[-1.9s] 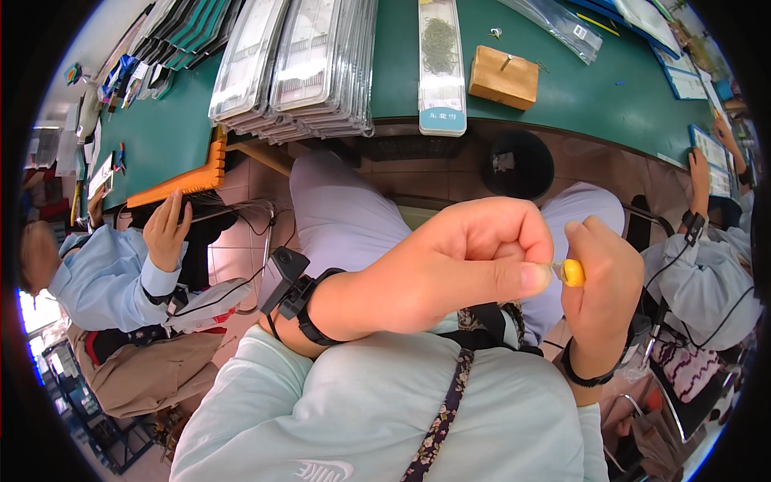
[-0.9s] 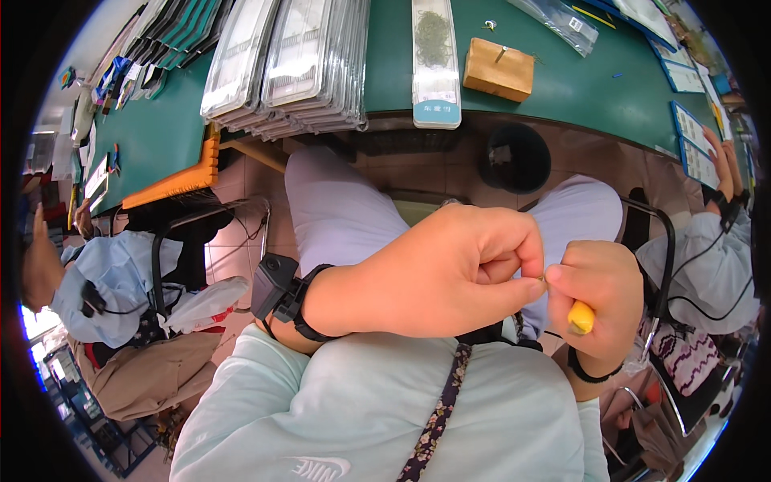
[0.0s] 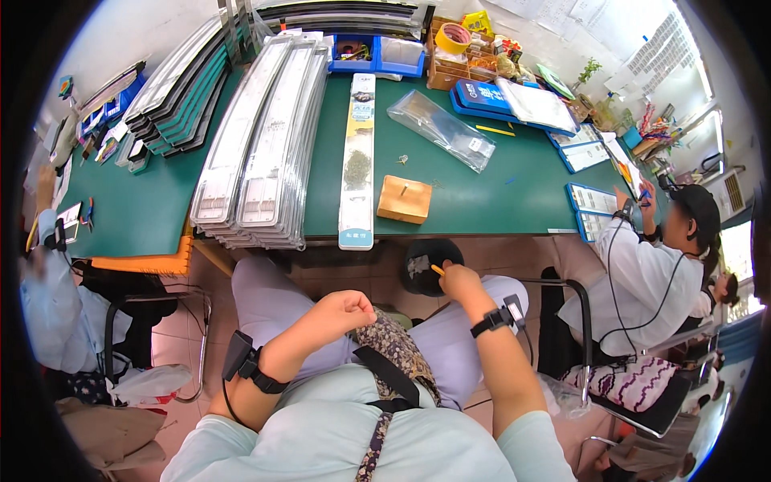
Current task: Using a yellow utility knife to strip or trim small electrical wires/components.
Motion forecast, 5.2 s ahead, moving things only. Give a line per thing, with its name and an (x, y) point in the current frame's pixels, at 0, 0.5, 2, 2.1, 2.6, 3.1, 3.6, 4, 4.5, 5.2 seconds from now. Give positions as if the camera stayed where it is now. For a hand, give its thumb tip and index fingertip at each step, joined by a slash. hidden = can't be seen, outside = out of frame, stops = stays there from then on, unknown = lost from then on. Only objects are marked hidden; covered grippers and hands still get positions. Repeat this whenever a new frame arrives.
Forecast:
yellow utility knife: (438, 270) (454, 255) (441, 334) (440, 341) (456, 339) (454, 361) (447, 354) (455, 341) (476, 200) (456, 181)
left hand: (376, 318)/(372, 318) (372, 315)/(367, 315) (406, 347)/(405, 341) (406, 355)/(406, 349) (409, 359)/(406, 353) (404, 351)/(407, 342) (403, 345)/(407, 336) (395, 337)/(403, 331) (387, 327)/(378, 327) (380, 326)/(356, 330)
right hand: (443, 276)/(446, 268) (458, 263)/(461, 258) (434, 332)/(421, 304) (434, 335)/(420, 308) (438, 334)/(432, 311) (409, 364)/(408, 328) (397, 359)/(399, 328) (402, 349)/(411, 318) (458, 214)/(467, 205) (442, 198)/(450, 188)

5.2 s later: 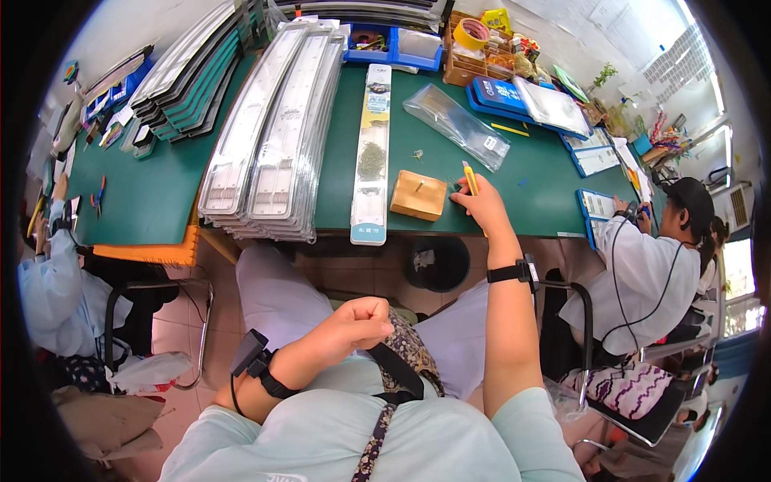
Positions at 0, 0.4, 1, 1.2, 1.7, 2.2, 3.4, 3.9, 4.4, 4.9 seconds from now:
yellow utility knife: (470, 180) (474, 182) (465, 174) (463, 175) (465, 174) (484, 185) (461, 326) (452, 327) (463, 334) (489, 318)
small hook-shaped wire piece: hidden hidden hidden hidden hidden hidden (386, 300) (389, 308) (409, 319) (434, 304)
left hand: (391, 326)/(366, 329) (387, 327)/(364, 329) (394, 327)/(371, 329) (396, 325)/(373, 329) (395, 324)/(373, 327) (349, 272)/(348, 295) (344, 240)/(406, 255) (339, 249)/(420, 250) (366, 257)/(425, 264) (408, 294)/(418, 290)
right hand: (455, 197)/(463, 187) (462, 196)/(466, 192) (453, 184)/(460, 182) (452, 184)/(457, 180) (456, 181)/(456, 180) (474, 184)/(472, 189) (408, 331)/(426, 307) (408, 329)/(417, 308) (415, 325)/(424, 314) (436, 312)/(448, 299)

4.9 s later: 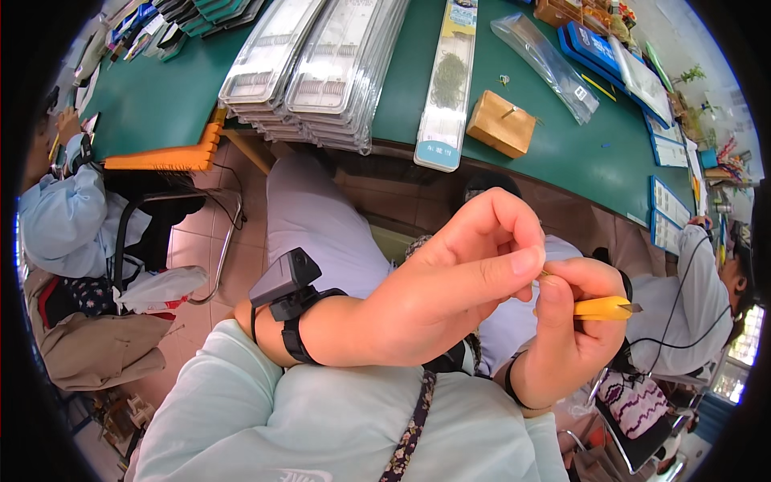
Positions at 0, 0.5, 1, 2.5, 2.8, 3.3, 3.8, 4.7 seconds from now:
yellow utility knife: (600, 308) (600, 294) (590, 275) (577, 284) (525, 295) (525, 291) (515, 285) (524, 286)
small hook-shaped wire piece: (542, 272) (545, 259) (521, 230) (448, 245) (485, 270) hidden hidden hidden
bunch of small yellow-green wire pieces: hidden hidden hidden hidden hidden hidden (469, 260) (485, 259)
left hand: (520, 252)/(530, 248) (525, 254)/(529, 260) (503, 215)/(514, 238) (437, 229)/(434, 241) (478, 262)/(472, 271) (483, 253)/(485, 265) (434, 161)/(483, 179) (483, 204)/(507, 207)
right hand: (534, 280)/(556, 267) (545, 270)/(558, 259) (538, 258)/(551, 230) (547, 277)/(557, 266) (484, 290)/(501, 270) (500, 279)/(508, 266) (470, 273)/(481, 265) (493, 268)/(501, 261)

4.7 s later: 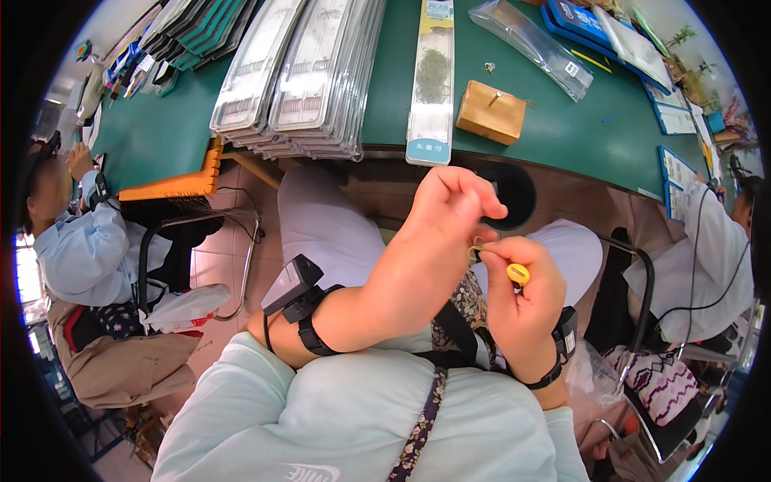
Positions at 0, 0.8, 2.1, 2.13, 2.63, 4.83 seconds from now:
yellow utility knife: (518, 275) (520, 221) (581, 113) (580, 113) (579, 113) hidden
left hand: (455, 195)/(485, 195) (474, 225)/(476, 210) (460, 225)/(457, 220) (454, 247)/(451, 241) (416, 249)/(402, 250) (352, 217)/(350, 212)
right hand: (485, 258)/(491, 250) (492, 217)/(497, 212) (575, 115)/(582, 131) (574, 115)/(582, 131) (572, 114)/(581, 132) (550, 387)/(542, 386)

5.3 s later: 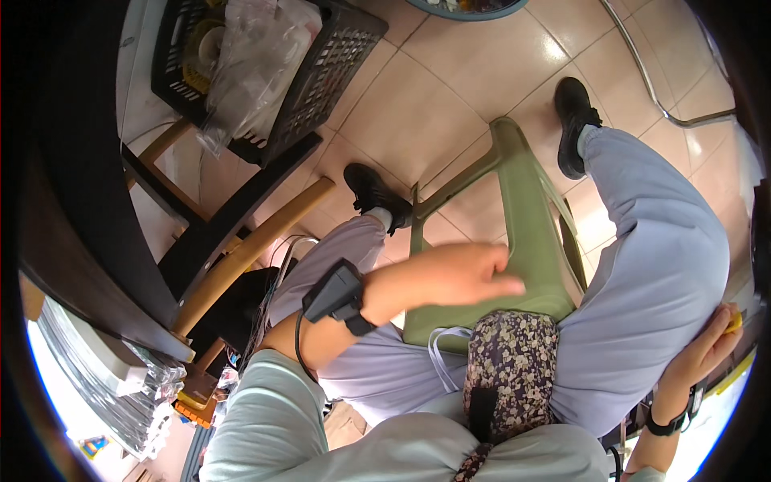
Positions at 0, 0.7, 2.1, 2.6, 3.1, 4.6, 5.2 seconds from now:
yellow utility knife: (734, 321) (703, 325) (716, 311) (716, 308) (718, 319) stops
left hand: (517, 287)/(495, 273) (521, 365)/(525, 321) (531, 297)/(524, 261) (507, 275)/(511, 251) (434, 166)/(423, 160) (434, 137)/(421, 127) unknown
right hand: (726, 318)/(724, 307) (697, 321)/(697, 322) (711, 311)/(712, 307) (711, 310)/(713, 306) (715, 317)/(711, 313) (715, 325)/(710, 326) unknown

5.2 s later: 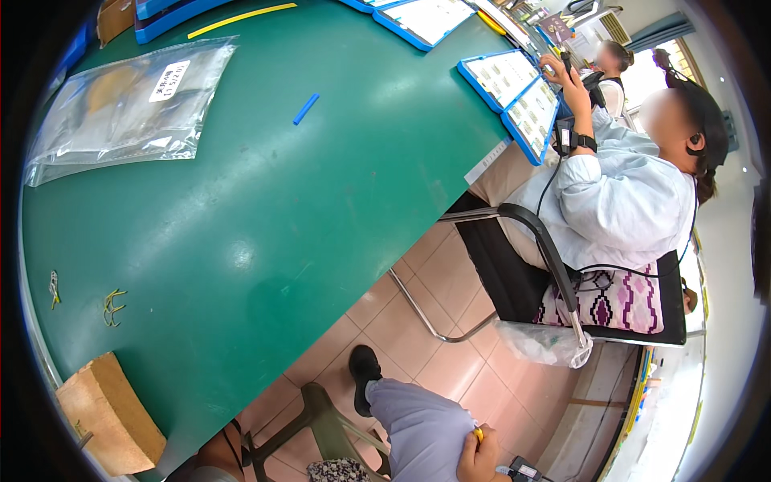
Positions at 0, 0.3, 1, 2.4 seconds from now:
yellow utility knife: (482, 435) (479, 435) (479, 434) (492, 447)

